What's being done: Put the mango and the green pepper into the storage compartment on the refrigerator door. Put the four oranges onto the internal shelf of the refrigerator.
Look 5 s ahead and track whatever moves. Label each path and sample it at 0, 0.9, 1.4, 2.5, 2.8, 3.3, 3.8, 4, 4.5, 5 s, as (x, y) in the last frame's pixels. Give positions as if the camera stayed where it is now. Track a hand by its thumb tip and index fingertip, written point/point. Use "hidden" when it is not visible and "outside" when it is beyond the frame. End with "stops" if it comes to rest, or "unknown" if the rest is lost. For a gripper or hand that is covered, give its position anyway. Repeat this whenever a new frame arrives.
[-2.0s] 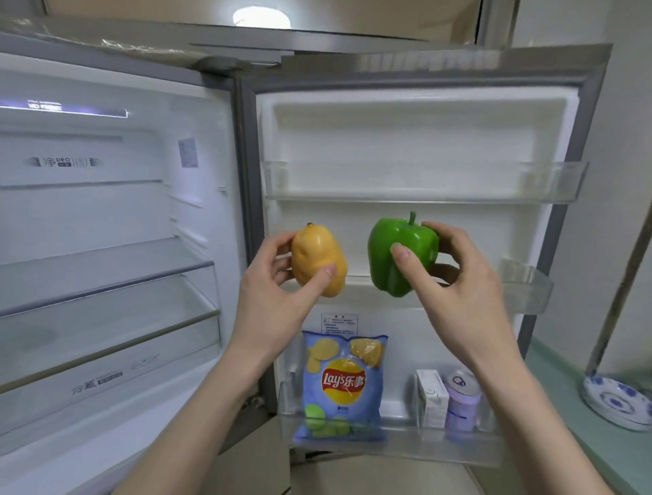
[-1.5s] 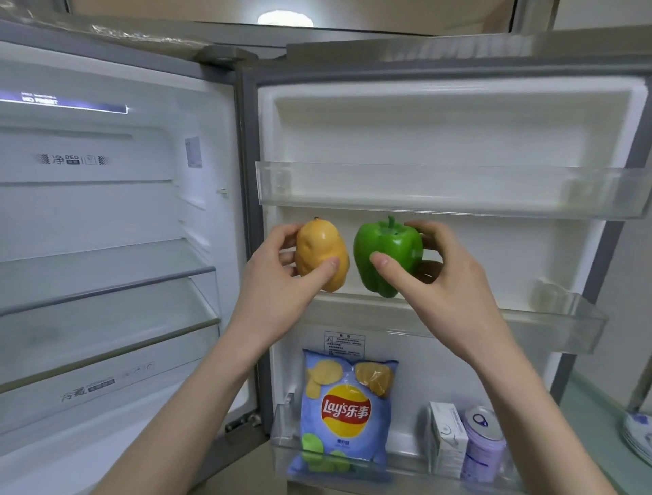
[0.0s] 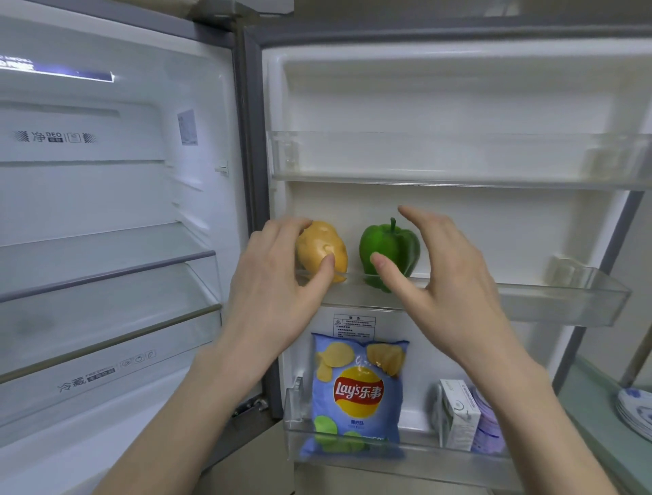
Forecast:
left hand: (328, 258)/(312, 225) outside/(433, 444) unknown
right hand: (379, 257)/(400, 213) outside unknown

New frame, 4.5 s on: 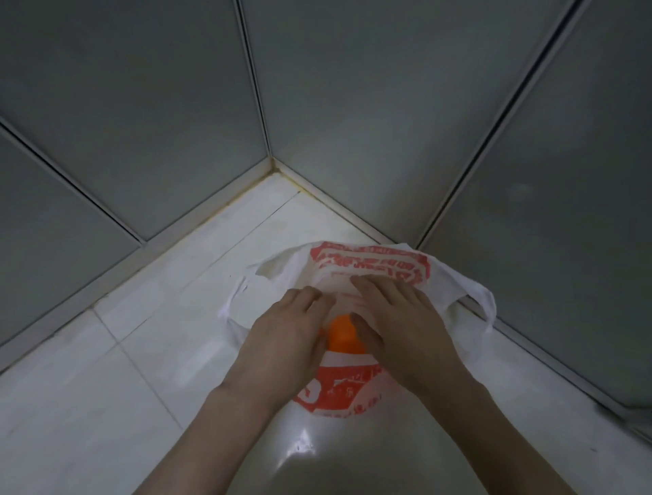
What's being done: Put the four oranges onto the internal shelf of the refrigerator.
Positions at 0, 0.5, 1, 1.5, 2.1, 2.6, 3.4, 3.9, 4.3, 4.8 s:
orange: (309, 334) (309, 334) (319, 335) (326, 331) hidden hidden hidden hidden hidden hidden
orange: (345, 334) (342, 335) (340, 333) (363, 331) hidden hidden hidden hidden hidden hidden
left hand: (330, 329)/(340, 292) (317, 329)/(323, 302) (311, 325)/(324, 294) (323, 357)/(325, 302) unknown
right hand: (354, 318)/(358, 287) (336, 341)/(336, 304) (336, 346)/(338, 304) (345, 344)/(361, 296) unknown

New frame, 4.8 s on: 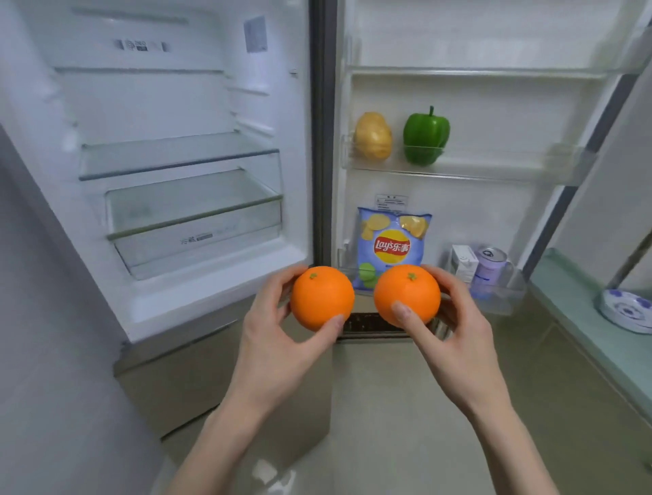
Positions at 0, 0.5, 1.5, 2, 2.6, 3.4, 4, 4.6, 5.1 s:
orange: (322, 298) (244, 203) (129, 123) (128, 136) (126, 135) (124, 138) (124, 138) hidden hidden
orange: (406, 296) (305, 201) (177, 113) (165, 134) (164, 135) (163, 136) (163, 136) hidden hidden
left hand: (340, 322)/(310, 272) (264, 218)/(229, 183) (147, 130)/(112, 109) (143, 139)/(113, 123) (137, 136)/(99, 116) (162, 160)/(142, 143) (263, 229)/(251, 205) (354, 280)/(352, 254) (534, 472)/(552, 419)
right hand: (396, 309)/(422, 268) (300, 210)/(312, 181) (169, 111)/(179, 95) (156, 132)/(165, 120) (150, 133)/(162, 114) (213, 155)/(220, 136) (291, 222)/(308, 191) (387, 293)/(425, 269) outside

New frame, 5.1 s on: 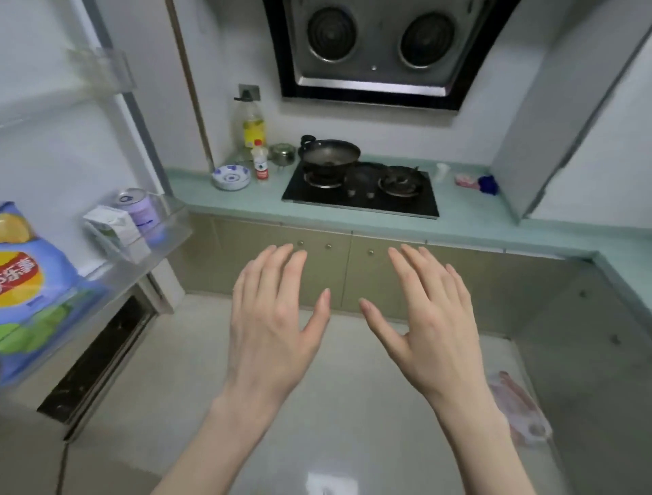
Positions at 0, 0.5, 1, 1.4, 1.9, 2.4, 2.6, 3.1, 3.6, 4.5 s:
left hand: (319, 291)/(296, 257) (545, 319)/(522, 279) outside outside (645, 286)/(643, 274) (576, 323)/(576, 314) (551, 344)/(551, 337) (523, 380)/(525, 375) (506, 398)/(512, 393) (489, 419)/(500, 405)
right hand: (369, 298)/(398, 252) (620, 336)/outside outside outside outside (611, 341)/(625, 336) (581, 360)/(592, 357) (537, 390)/(546, 385) (518, 398)/(520, 398) (506, 423)/(521, 415)

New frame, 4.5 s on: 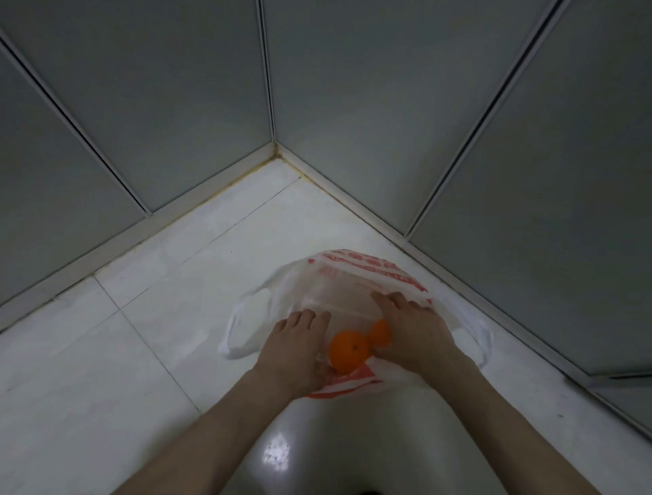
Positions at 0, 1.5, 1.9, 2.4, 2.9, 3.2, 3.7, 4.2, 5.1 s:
orange: (348, 351) (372, 351) (365, 357) (346, 334) (344, 290) hidden hidden hidden hidden
orange: (380, 333) (389, 339) (386, 347) (378, 327) (441, 280) hidden hidden hidden hidden
left hand: (335, 368)/(331, 308) (373, 355)/(375, 324) (370, 370)/(363, 332) (355, 353)/(339, 316) (387, 330)/(328, 239) unknown
right hand: (366, 339)/(374, 288) (390, 328)/(383, 307) (379, 352)/(389, 333) (359, 342)/(381, 302) (413, 332)/(449, 237) unknown

